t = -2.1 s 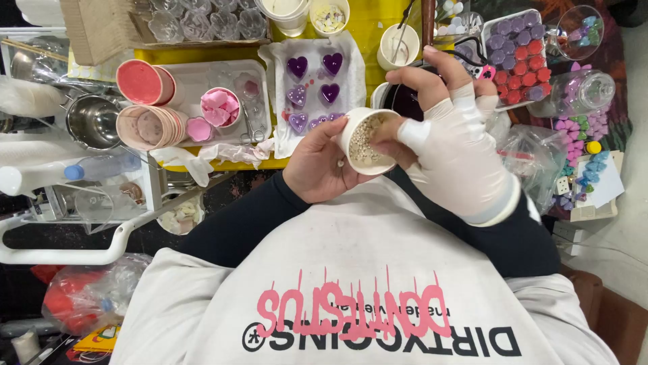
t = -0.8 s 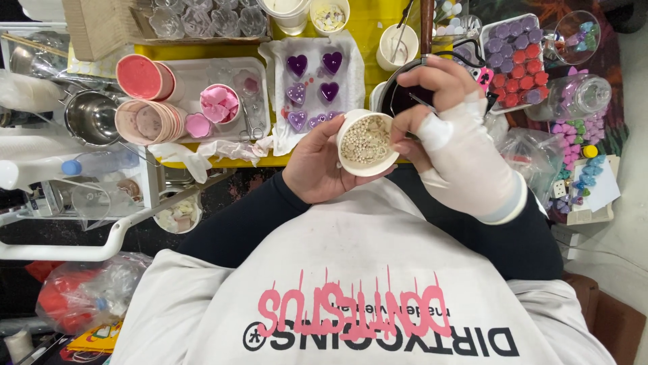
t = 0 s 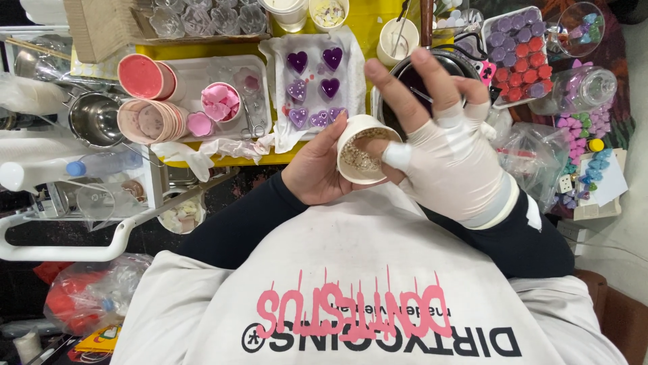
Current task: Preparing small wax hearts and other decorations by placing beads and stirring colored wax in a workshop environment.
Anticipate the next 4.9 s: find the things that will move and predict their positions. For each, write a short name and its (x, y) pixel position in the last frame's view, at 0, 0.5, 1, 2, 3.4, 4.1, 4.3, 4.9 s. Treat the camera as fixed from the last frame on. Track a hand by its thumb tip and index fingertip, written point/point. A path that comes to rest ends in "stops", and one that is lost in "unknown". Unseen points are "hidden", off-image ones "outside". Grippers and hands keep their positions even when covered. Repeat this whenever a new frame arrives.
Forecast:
paper cup of white beads: (367, 151) (366, 150) (366, 150) (359, 148) (366, 137) (374, 115) (375, 117) (371, 132)
small bunch of white beads: hidden hidden hidden hidden (368, 141) (343, 161) (338, 165) (335, 167)
left hand: (339, 112)/(385, 130) (337, 113)/(389, 132) (338, 113)/(390, 134) (339, 110)/(387, 125) (336, 102)/(385, 117) (341, 82)/(393, 92) (337, 85)/(391, 103) (336, 96)/(393, 110)
right hand: (371, 150)/(376, 144) (366, 164)/(364, 146) (368, 167)/(372, 147) (366, 148)/(372, 142) (376, 153)/(376, 138) (363, 156)/(355, 145) (359, 155)/(351, 134) (398, 123)/(399, 119)

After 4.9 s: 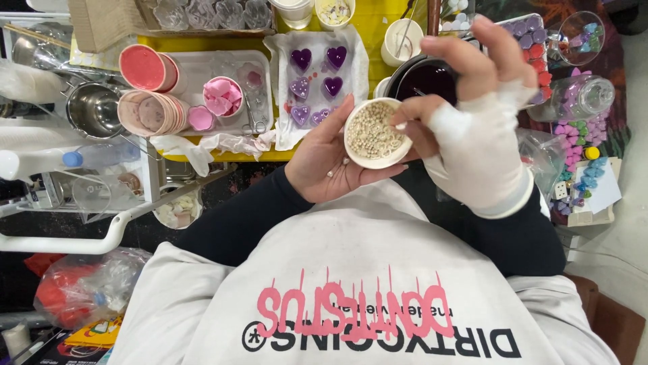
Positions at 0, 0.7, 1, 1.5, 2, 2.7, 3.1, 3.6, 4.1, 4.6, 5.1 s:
paper cup of white beads: (377, 133) (373, 142) (373, 144) (374, 148) (376, 148) (371, 145) (373, 143) (378, 117) (381, 119) (384, 123) (380, 134)
left hand: (342, 95)/(399, 111) (344, 104)/(397, 121) (346, 106)/(398, 124) (347, 109)/(397, 125) (348, 111)/(396, 129) (347, 110)/(397, 123) (345, 108)/(394, 119) (340, 92)/(395, 105) (344, 93)/(393, 107) (346, 98)/(390, 109) (345, 103)/(398, 113)
right hand: (405, 124)/(406, 120) (393, 137)/(398, 122) (389, 139)/(392, 123) (393, 150)/(395, 141) (394, 147)/(395, 135) (396, 128)/(399, 128) (389, 139)/(391, 128) (384, 142)/(391, 133) (353, 166)/(350, 150) (366, 179)/(370, 163) (402, 138)/(404, 116)

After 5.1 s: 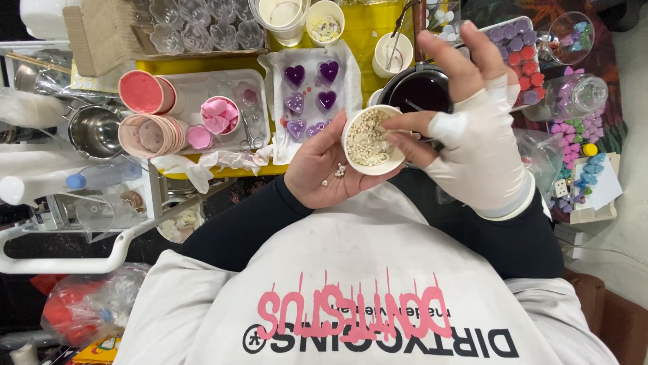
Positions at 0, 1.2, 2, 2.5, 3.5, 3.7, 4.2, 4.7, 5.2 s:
paper cup of white beads: (374, 140) (372, 130) (376, 128) (377, 125) (372, 148) (376, 152) (372, 150) (375, 146) (340, 102)
small bunch of white beads: (337, 173) (337, 166) (329, 176) (327, 178) (333, 177) (334, 178) (335, 176) (337, 175) (311, 150)
left hand: (337, 110)/(390, 118) (332, 108)/(384, 113) (335, 112)/(365, 125) (340, 100)/(394, 115) (338, 115)/(391, 121) (342, 119)/(392, 127) (341, 117)/(392, 122) (346, 114)/(396, 120) (296, 81)/(355, 81)
right hand: (394, 143)/(394, 122) (357, 169)/(359, 157) (347, 153)/(332, 138) (354, 152)/(324, 132) (391, 158)/(395, 154) (383, 178)/(388, 165) (381, 168)/(392, 155) (392, 156)/(394, 143) (377, 135)/(391, 126)

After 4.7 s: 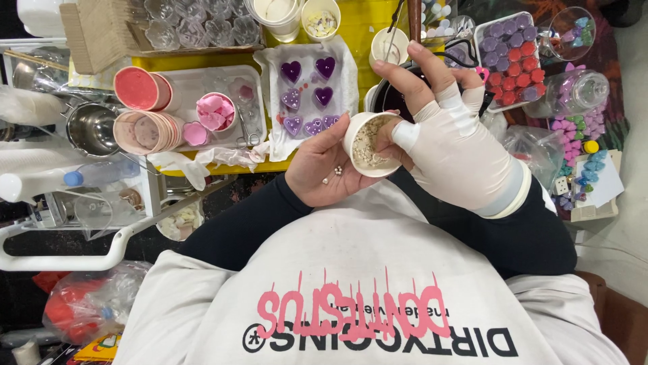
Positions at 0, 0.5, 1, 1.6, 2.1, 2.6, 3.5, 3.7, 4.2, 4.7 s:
paper cup of white beads: (373, 144) (337, 100) (307, 89) (332, 127) (351, 143) (353, 145) (359, 142) (363, 124) (361, 123) (357, 130)
small bunch of white beads: (335, 173) (308, 148) (292, 146) (301, 169) (317, 174) (320, 175) (326, 172) (328, 163) (322, 173) (325, 166)
white heart-outline charm: hidden (370, 135) (302, 147) (307, 171) (323, 177) (326, 178) (332, 175) (334, 165) (332, 168) (330, 170)
left hand: (344, 112)/(395, 117) (293, 79)/(352, 78) (262, 81)/(317, 72) (289, 102)/(345, 101) (317, 111)/(373, 116) (320, 113)/(373, 121) (329, 110)/(382, 116) (327, 99)/(376, 109) (333, 106)/(376, 106) (323, 105)/(375, 110)
right hand: (390, 154)/(392, 141) (374, 133)/(388, 124) (316, 152)/(325, 132) (356, 137)/(355, 116) (366, 143)/(370, 133) (348, 149)/(358, 136) (370, 140)/(375, 131) (369, 155)/(370, 139) (343, 153)/(337, 147) (347, 187)/(336, 128)

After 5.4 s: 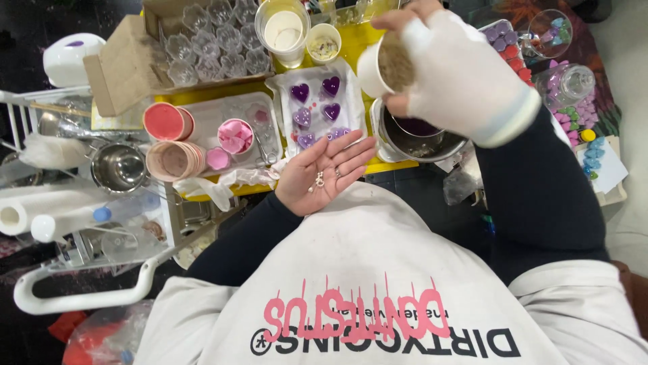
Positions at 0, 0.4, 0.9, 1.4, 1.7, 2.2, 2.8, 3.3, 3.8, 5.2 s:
paper cup of white beads: (387, 67) hidden hidden hidden hidden (355, 31) stops
dark purple wax heart: (331, 112) (331, 112) (331, 112) (331, 112) (331, 112) (331, 112) (327, 110) (330, 112) (319, 117) (347, 134)
small bunch of white beads: (318, 179) (284, 187) (256, 197) (248, 194) (249, 189) (249, 183) (245, 194) (251, 187) (274, 163) (297, 168)
white heart-outline charm: (320, 184) (287, 190) (259, 201) (252, 197) (253, 193) (252, 186) (248, 198) (254, 190) (277, 166) (300, 172)
left hand: (325, 135)/(361, 133) (285, 143)/(319, 135) (254, 156)/(287, 145) (247, 153)/(279, 143) (248, 148)/(282, 137) (238, 137)/(281, 131) (218, 143)/(281, 142) (225, 138)/(286, 136) (245, 117)/(306, 119) (266, 97)/(354, 117)
right hand: (391, 99)/(383, 24) (369, 53)/(364, 16) (361, 28)/(369, 21) (358, 41)/(367, 28) (357, 26)/(364, 24) (318, 122)/(334, 99) (327, 119)/(339, 104) (330, 121)/(343, 108) (323, 129)/(338, 115) (348, 160)/(376, 139)

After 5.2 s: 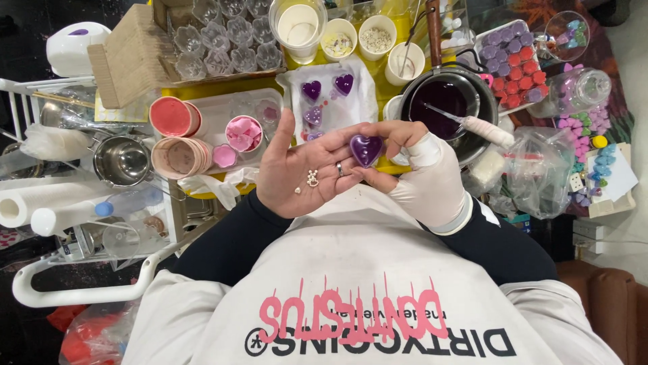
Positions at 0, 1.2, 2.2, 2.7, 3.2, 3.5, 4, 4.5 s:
dark purple wax heart: (366, 149) (445, 103) (425, 151) (401, 163) (374, 155) (364, 150) (344, 149) (336, 134)
small bunch of white beads: (310, 178) (365, 152) (346, 183) (333, 189) (327, 184) (324, 180) (320, 174) (308, 169)
white heart-outline charm: (313, 182) (370, 156) (424, 139) (417, 140) (355, 185) (353, 176) (335, 184) (322, 180)
left hand: (280, 106)/(369, 127) (326, 85)/(414, 86) (314, 112)/(400, 122) (298, 120)/(386, 126) (282, 124)/(369, 118) (280, 122)/(362, 115) (272, 114)/(360, 109) (261, 110)/(348, 104)
right hand: (362, 172)/(392, 153) (377, 161)/(384, 144) (433, 139)/(436, 135) (424, 140)/(421, 142) (361, 185)/(365, 171) (355, 173)/(361, 160) (341, 164)/(344, 164) (364, 161)/(368, 92)

